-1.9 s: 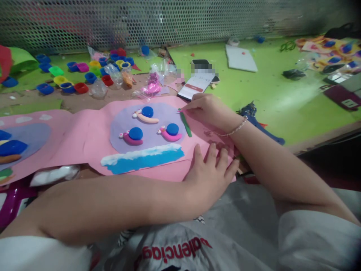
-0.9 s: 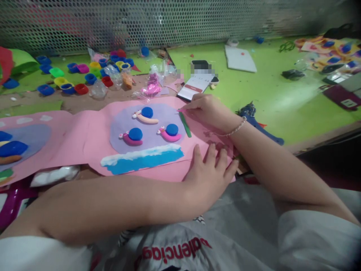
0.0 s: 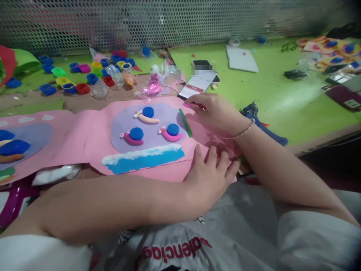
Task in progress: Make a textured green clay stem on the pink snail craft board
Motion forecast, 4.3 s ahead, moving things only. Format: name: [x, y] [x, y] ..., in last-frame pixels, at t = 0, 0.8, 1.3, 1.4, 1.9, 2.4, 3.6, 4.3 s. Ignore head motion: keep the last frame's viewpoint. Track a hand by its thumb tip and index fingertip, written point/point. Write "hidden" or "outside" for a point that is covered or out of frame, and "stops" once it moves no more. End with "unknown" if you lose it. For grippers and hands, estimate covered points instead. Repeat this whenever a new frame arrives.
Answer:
thin pink clay sculpting tool: [191, 104] [189, 109] [188, 112] [188, 112] [188, 113] hidden [188, 111] [186, 111]

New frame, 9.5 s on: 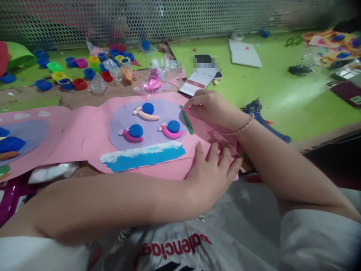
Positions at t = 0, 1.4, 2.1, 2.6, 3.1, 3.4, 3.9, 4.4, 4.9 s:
right hand: [189, 108]/[183, 111] [198, 104]/[194, 109] [191, 112]/[189, 116] [190, 112]/[188, 116] unknown

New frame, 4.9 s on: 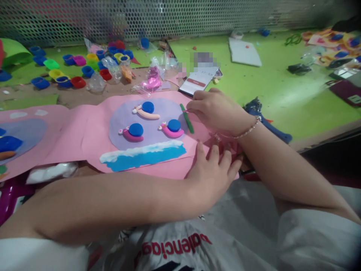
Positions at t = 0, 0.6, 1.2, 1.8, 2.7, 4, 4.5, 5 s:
right hand: [192, 110]/[191, 114] [189, 113]/[189, 116] [195, 108]/[192, 111] [200, 109]/[203, 114] [198, 112]/[201, 117] [198, 113]/[191, 116] [197, 114]/[208, 118] [196, 115]/[205, 121]

